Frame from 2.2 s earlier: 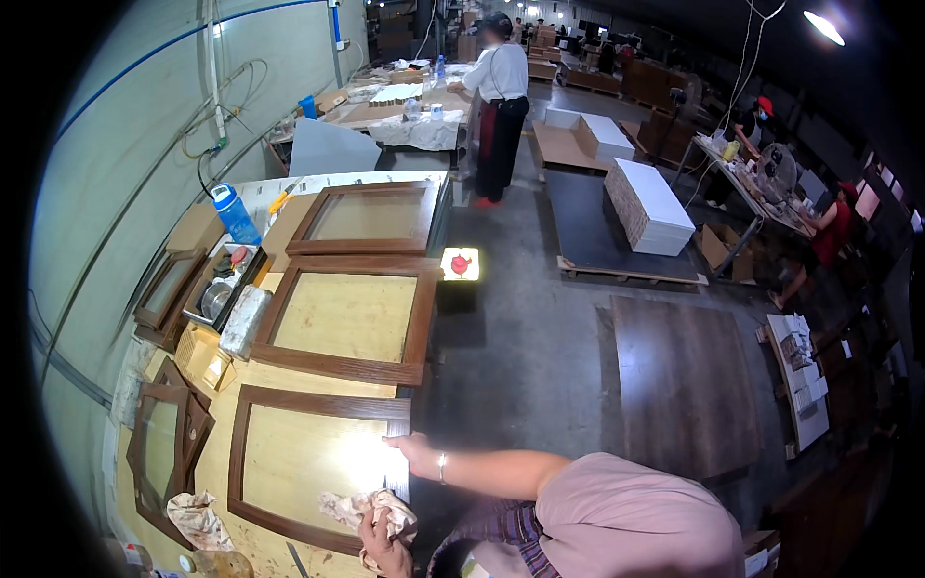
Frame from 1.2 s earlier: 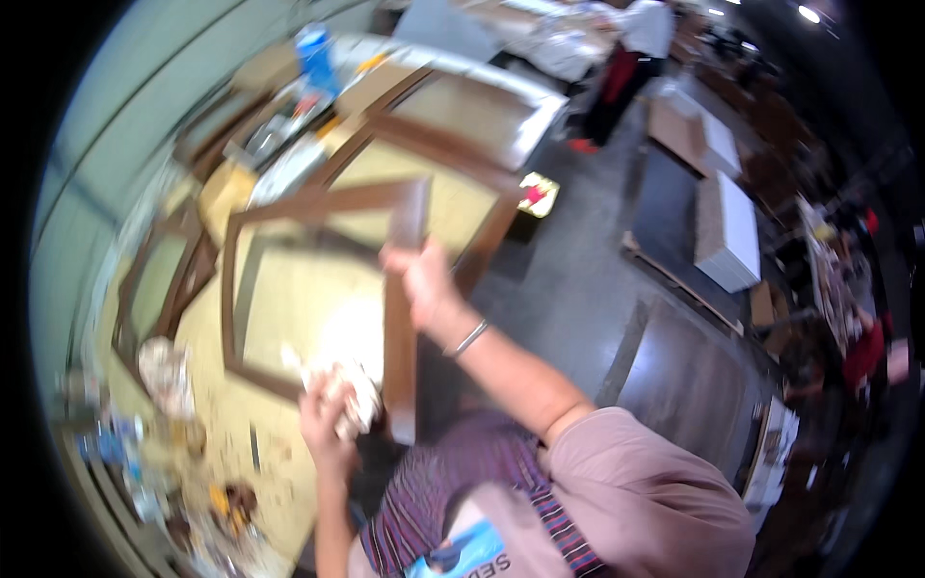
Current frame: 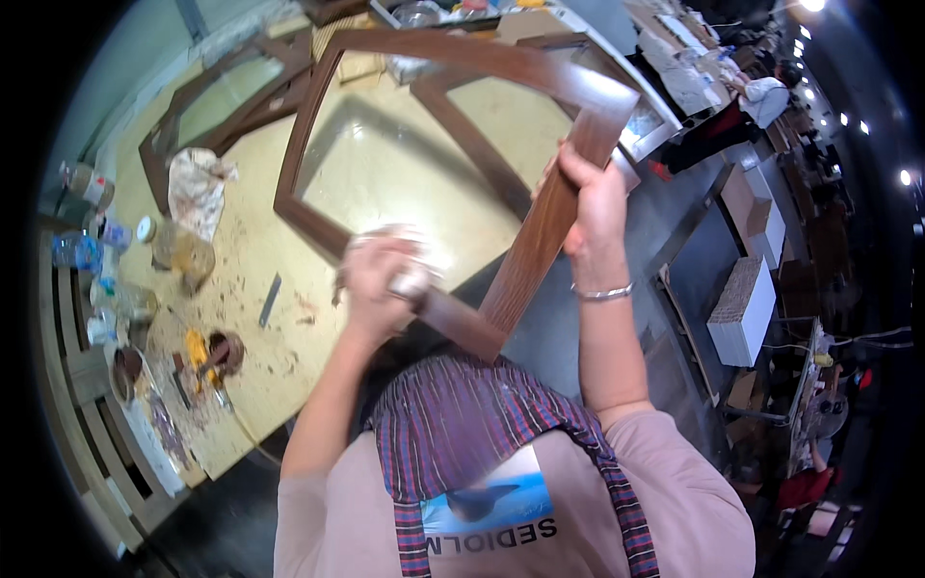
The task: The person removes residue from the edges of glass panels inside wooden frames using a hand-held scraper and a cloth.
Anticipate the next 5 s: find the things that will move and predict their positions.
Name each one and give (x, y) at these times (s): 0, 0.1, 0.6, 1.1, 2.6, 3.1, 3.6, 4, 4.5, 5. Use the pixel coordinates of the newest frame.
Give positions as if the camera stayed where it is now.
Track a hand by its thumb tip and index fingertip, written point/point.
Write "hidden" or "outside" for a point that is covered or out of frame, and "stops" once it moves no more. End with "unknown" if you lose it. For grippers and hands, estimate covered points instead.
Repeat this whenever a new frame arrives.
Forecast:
wooden door frame with glass panel: (434, 181) (443, 176) (408, 163) (386, 171) (426, 173) (427, 170) (427, 156) (431, 161) (421, 147) (409, 121)
stained white cloth: (393, 263) (326, 237) (290, 227) (371, 297) (303, 210) (304, 211) (436, 179) (414, 164) (405, 250) (423, 233)
left hand: (412, 279)/(406, 258) (343, 241)/(332, 217) (297, 214)/(286, 210) (394, 309)/(393, 289) (348, 231)/(337, 205) (346, 229)/(335, 208) (485, 210)/(507, 190) (442, 189)/(461, 174) (413, 305)/(437, 288) (441, 289)/(474, 278)
right hand: (560, 147)/(558, 146) (550, 169)/(554, 162) (511, 167)/(525, 161) (516, 180)/(531, 165) (565, 135)/(562, 135) (564, 133)/(562, 133) (558, 132)/(559, 128) (555, 144)/(559, 135) (552, 122)/(552, 120) (519, 121)/(526, 108)

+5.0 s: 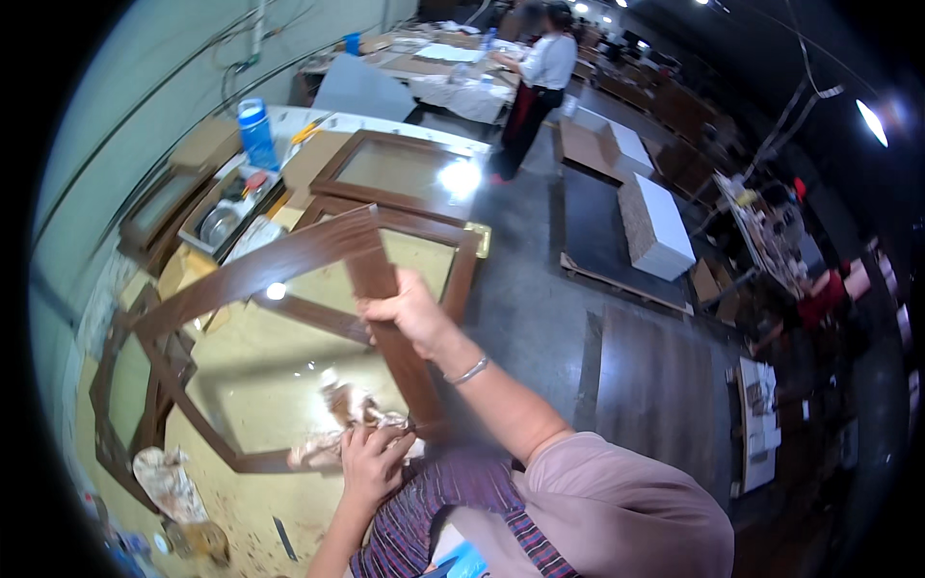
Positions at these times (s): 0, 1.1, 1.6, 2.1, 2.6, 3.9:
wooden door frame with glass panel: (282, 364) (317, 377) (324, 355) (331, 361) (341, 372) (380, 286)
stained white cloth: (354, 426) (301, 302) (247, 468) (343, 488) (354, 492) (343, 367)
left hand: (397, 457)/(414, 436) (336, 326)/(325, 277) (228, 462)/(241, 460) (316, 467)/(330, 461) (325, 472)/(338, 467) (337, 342)/(344, 346)
right hand: (359, 305)/(358, 288) (399, 317)/(398, 302) (423, 292)/(424, 287) (414, 277)/(413, 277) (419, 292)/(418, 294) (472, 249)/(472, 258)

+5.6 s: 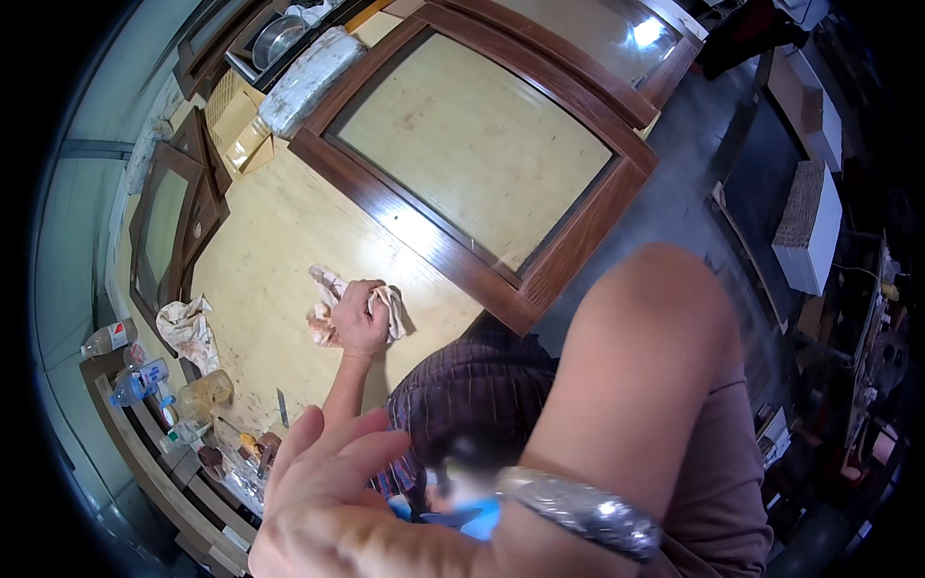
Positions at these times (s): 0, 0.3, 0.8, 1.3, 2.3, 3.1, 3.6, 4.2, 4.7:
wooden door frame with glass panel: (470, 152) (470, 152) (470, 152) (460, 140) (486, 133) (471, 148) (475, 141) stops
stained white cloth: (347, 308) (335, 304) (283, 373) (277, 387) stops
folded yellow sticker sheet: (249, 142) (249, 142) (249, 142) (249, 142) (249, 142) (249, 142) (249, 142) (249, 142) (256, 163)
left hand: (375, 299)/(379, 287) (374, 294)/(372, 281) (275, 352)/(271, 336) (303, 340)/(306, 331) (394, 223)/(402, 218) (404, 244)/(412, 250) (302, 341)/(313, 339) (256, 229)/(251, 221) (247, 184)/(242, 176)
right hand: (390, 493)/(373, 471) (402, 367)/(402, 353) (431, 376)/(440, 357) (409, 227)/(410, 175) (607, 186)/(640, 189) (604, 189)/(607, 191) (640, 203)/(644, 222) (530, 253)/(535, 258) (458, 280)/(462, 277)

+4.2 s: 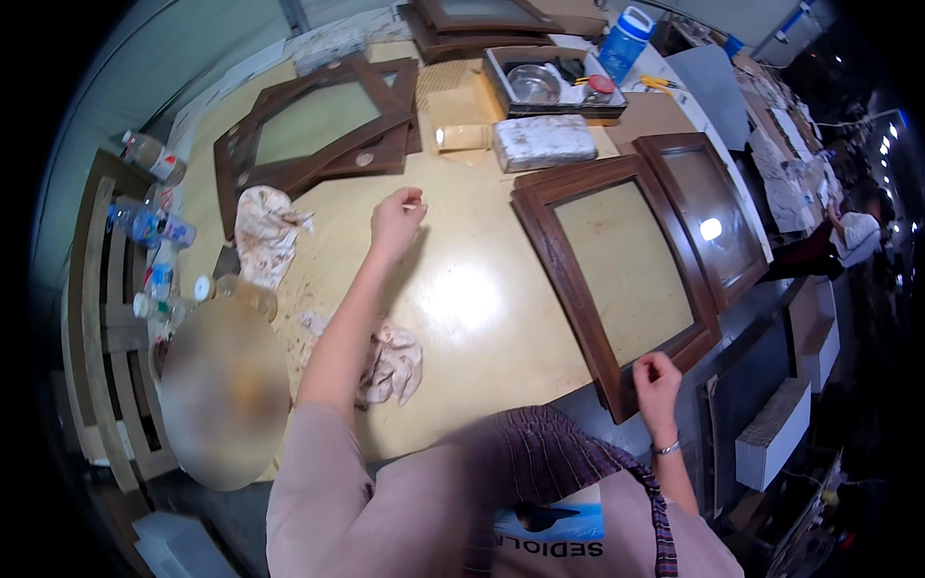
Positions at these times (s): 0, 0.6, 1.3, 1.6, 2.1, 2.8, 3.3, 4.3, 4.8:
folded yellow sticker sheet: (464, 137) (459, 157) (547, 315) (568, 330) (571, 336) (623, 337) (681, 459) (663, 450) (663, 438)
small clear sticker: hidden hidden hidden hidden hidden (545, 347) (606, 345) (643, 387) (643, 378)
left hand: (419, 206)/(416, 196) (429, 164)/(425, 153) (500, 332)/(505, 302) (513, 335)/(517, 320) (505, 340)/(524, 332) (537, 352)/(529, 334) (591, 347)/(593, 329) (633, 379)/(641, 363) (622, 401)/(632, 366)
right hand: (639, 361)/(639, 366) (591, 357)/(593, 356) (564, 326)/(565, 277) (572, 337)/(573, 308) (574, 332)/(577, 322) (653, 330)/(652, 321) (699, 420)/(696, 425) (648, 405)/(650, 393) (659, 393)/(659, 374)

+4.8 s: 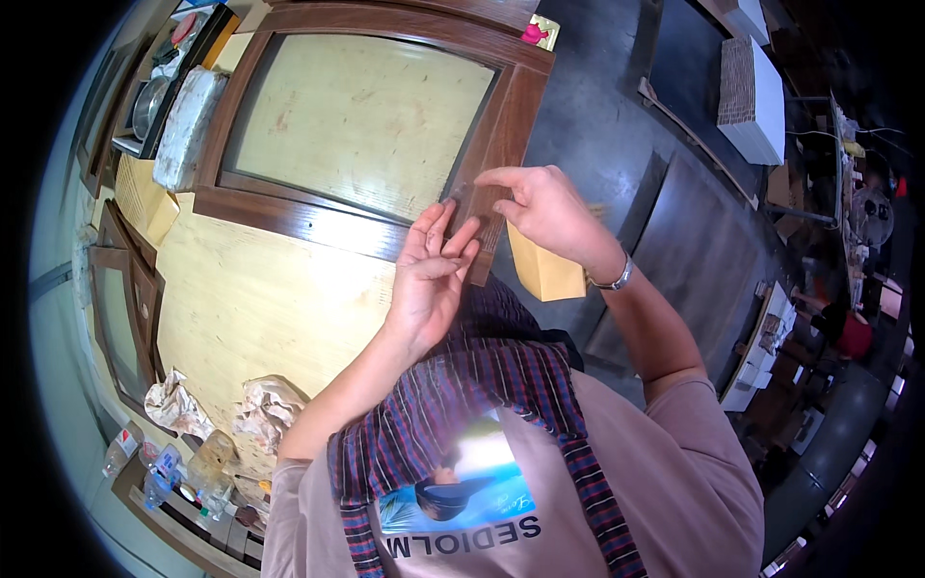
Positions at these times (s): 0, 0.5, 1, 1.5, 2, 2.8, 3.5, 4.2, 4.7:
folded yellow sticker sheet: (546, 269) (546, 279) (538, 266) (541, 272) (534, 279) (541, 270) (548, 279) (554, 293) (546, 230)
left hand: (456, 262)/(443, 202) (461, 272)/(447, 210) (466, 262)/(444, 196) (474, 275)/(450, 212) (472, 276)/(447, 217) (470, 280)/(452, 223) (469, 281)/(456, 228) (390, 299)/(398, 276) (327, 238)/(323, 243)
right hand: (507, 202)/(487, 180) (496, 210)/(477, 193) (489, 191)/(478, 183) (497, 203)/(483, 191) (486, 204)/(473, 195) (495, 196)/(478, 185) (495, 210)/(473, 200) (502, 221)/(488, 213) (510, 178)/(500, 164)

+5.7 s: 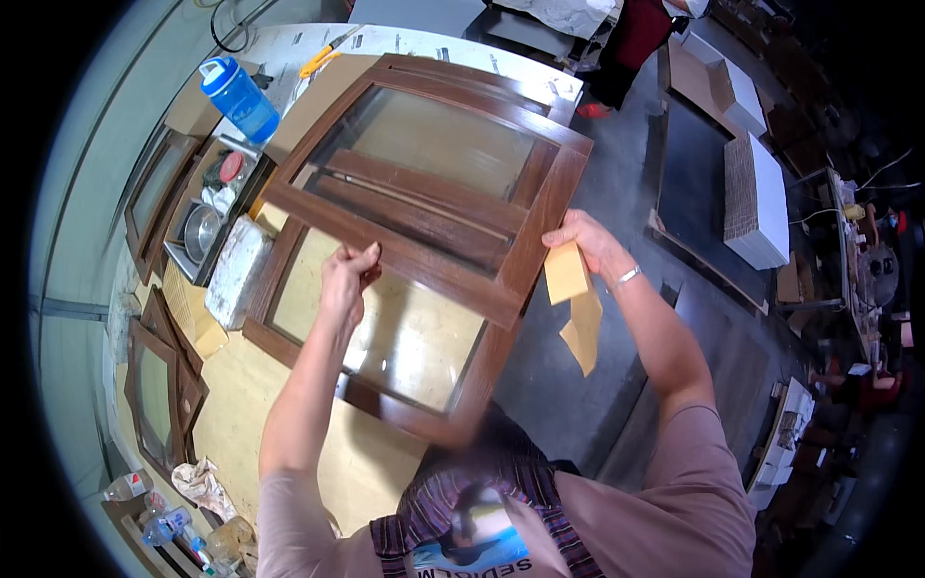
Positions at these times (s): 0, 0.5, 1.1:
wooden door frame with glass panel: (426, 181) (448, 129) (444, 127)
folded yellow sticker sheet: (572, 289) (573, 207) (570, 204)
left hand: (375, 247)/(363, 258) (407, 183)/(398, 193) (406, 230)/(402, 234)
right hand: (544, 243)/(536, 232) (543, 168)/(546, 165) (542, 171)/(545, 166)

